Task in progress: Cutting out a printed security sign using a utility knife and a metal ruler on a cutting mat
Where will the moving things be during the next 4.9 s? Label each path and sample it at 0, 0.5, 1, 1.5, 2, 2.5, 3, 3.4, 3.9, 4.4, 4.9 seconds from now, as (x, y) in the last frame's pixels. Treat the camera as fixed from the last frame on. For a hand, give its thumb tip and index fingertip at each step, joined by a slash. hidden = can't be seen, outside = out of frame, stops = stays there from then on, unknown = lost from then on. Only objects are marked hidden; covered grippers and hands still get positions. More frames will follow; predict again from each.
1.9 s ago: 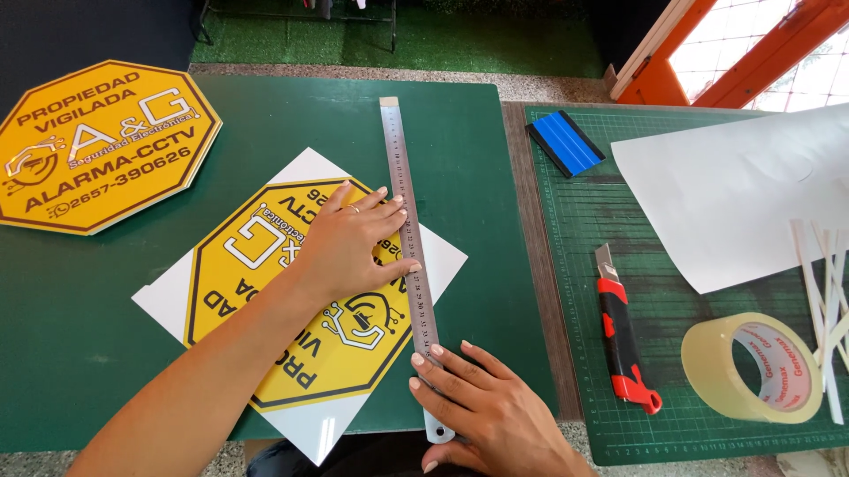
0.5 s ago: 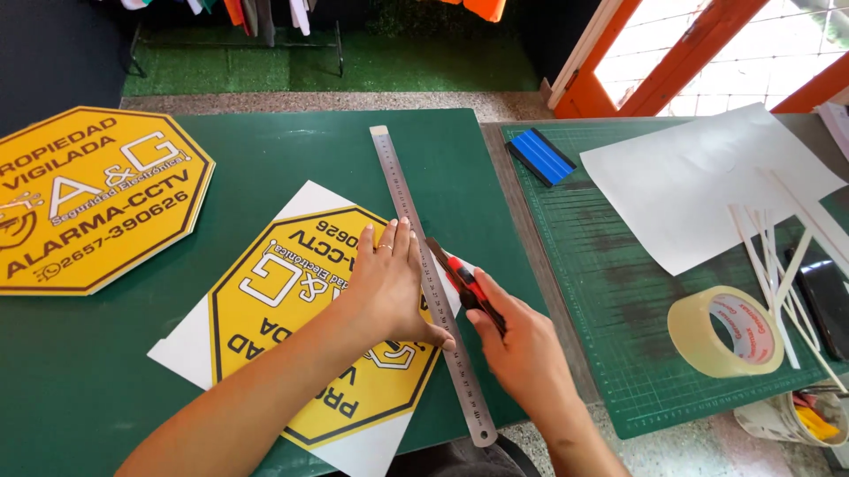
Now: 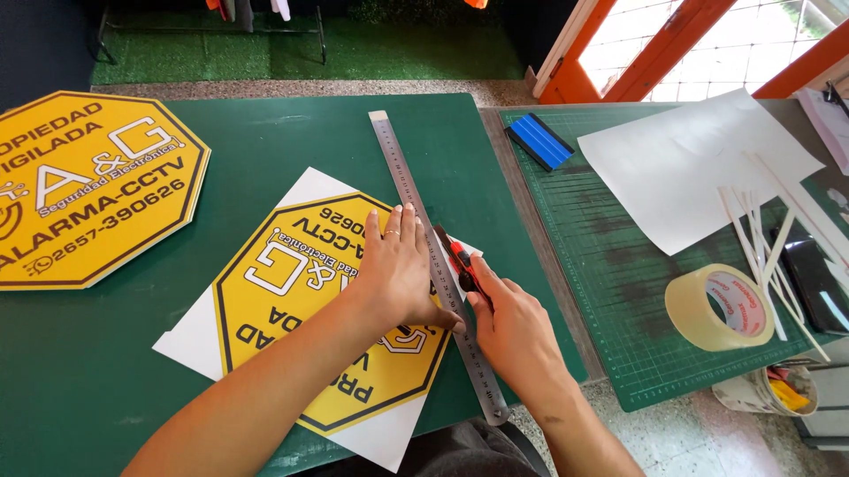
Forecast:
red and black utility knife: (472, 282) (469, 287) (508, 373) (490, 291) (470, 285) (479, 312) (510, 375) (485, 293) (470, 285) (467, 289) (471, 279)
right hand: (474, 295)/(474, 254) (471, 302)/(462, 258) (515, 407)/(503, 345) (495, 315)/(492, 264) (469, 300)/(464, 255) (473, 336)/(469, 282) (519, 411)/(507, 343) (486, 312)/(485, 261) (470, 300)/(462, 254) (464, 316)/(460, 263) (478, 297)/(467, 257)

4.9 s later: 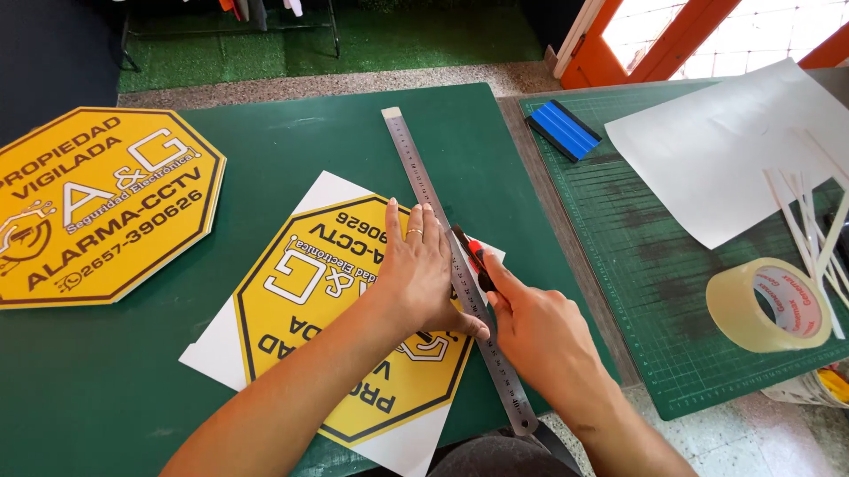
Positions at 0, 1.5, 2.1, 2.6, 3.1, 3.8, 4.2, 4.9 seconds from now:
red and black utility knife: (491, 281) (534, 377) (570, 329) (493, 289) (486, 281) (489, 291) (499, 304) (554, 369)
right hand: (498, 298)/(487, 256) (542, 419)/(528, 350) (581, 363)/(568, 292) (496, 310)/(489, 261) (492, 303)/(472, 256) (490, 326)/(482, 265) (510, 333)/(493, 275) (572, 404)/(551, 334)

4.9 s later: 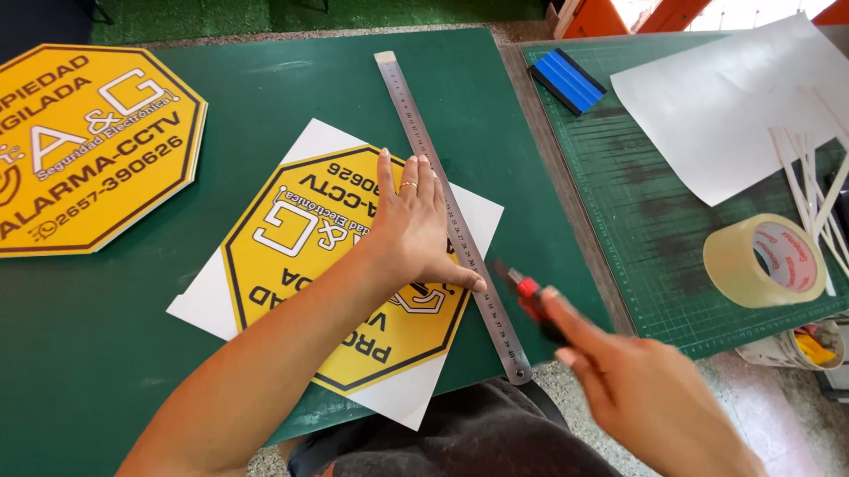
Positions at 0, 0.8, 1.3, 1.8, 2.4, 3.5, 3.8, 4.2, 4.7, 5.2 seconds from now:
metal ruler: (450, 215) (451, 219) (451, 215) (451, 222) (450, 223) (452, 222) (450, 221) (450, 220) (443, 219) (428, 224)
red and black utility knife: (550, 322) (489, 242) (526, 324) (534, 273) (519, 245) (485, 241) (493, 268) (524, 329) (600, 258) (589, 243)
left hand: (486, 292)/(438, 174) (484, 291)/(437, 183) (488, 290)/(438, 172) (485, 289)/(437, 172) (485, 291)/(437, 170) (480, 288)/(436, 181) (486, 290)/(437, 173) (485, 290)/(436, 171) (450, 283)/(440, 166) (351, 280)/(335, 167)
right hand: (567, 356)/(549, 288) (500, 261)/(483, 215) (539, 365)/(519, 295) (542, 300)/(538, 238) (525, 268)/(523, 214) (486, 260)/(475, 214) (487, 294)/(482, 240) (538, 373)/(515, 300) (597, 289)/(598, 237) (490, 370)/(456, 347)

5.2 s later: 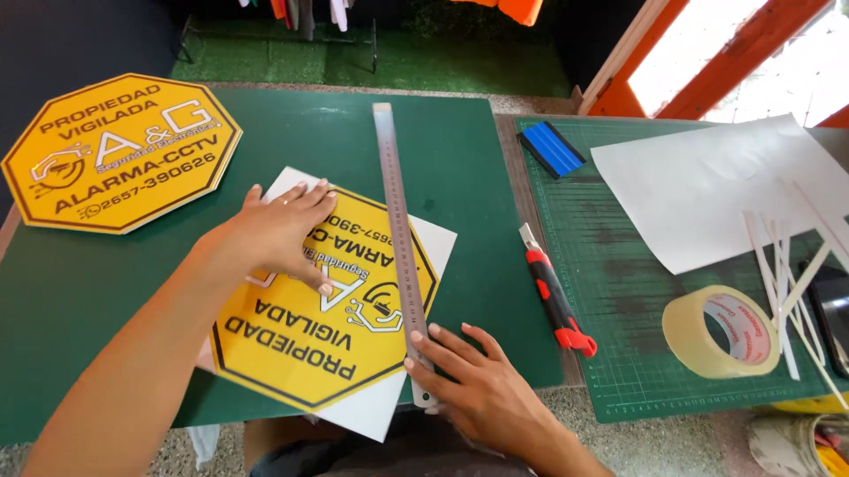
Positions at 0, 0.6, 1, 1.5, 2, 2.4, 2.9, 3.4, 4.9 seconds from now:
red and black utility knife: (553, 294) (553, 294) (553, 294) (553, 294) (553, 294) (553, 294) (553, 294) (555, 285) (446, 294)
left hand: (329, 293)/(334, 195) (334, 277)/(246, 274) (402, 266)/(363, 226) (427, 271)/(405, 199) (427, 271)/(406, 200) (431, 271)/(408, 200) (432, 274)/(406, 210) (439, 304)/(406, 218) (435, 327)/(405, 220)
right hand: (442, 398)/(409, 367) (452, 413)/(448, 384) (443, 405)/(429, 372) (448, 404)/(437, 365) (451, 401)/(440, 359) (447, 404)/(441, 359) (446, 408)/(442, 355) (547, 291)/(577, 250) (438, 312)/(436, 265)

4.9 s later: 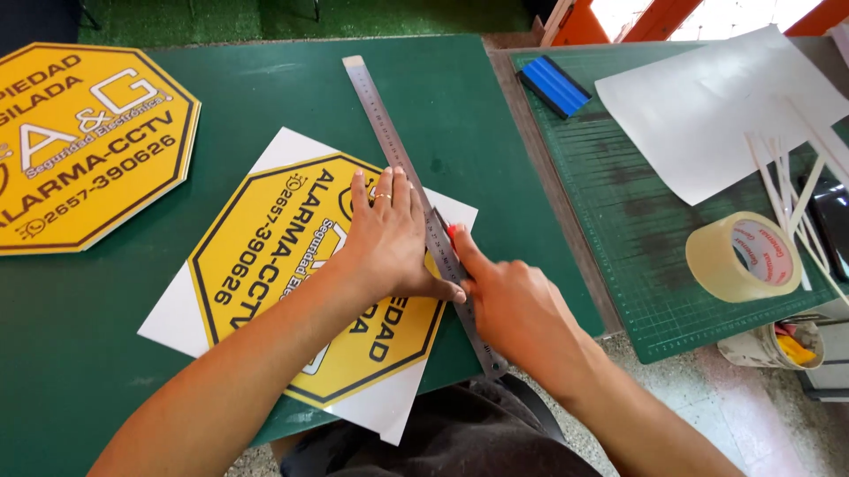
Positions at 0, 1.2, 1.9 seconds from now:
red and black utility knife: (472, 265) (460, 240) (457, 239)
right hand: (470, 286)/(456, 235) (460, 258)/(454, 208) (456, 254)/(447, 208)

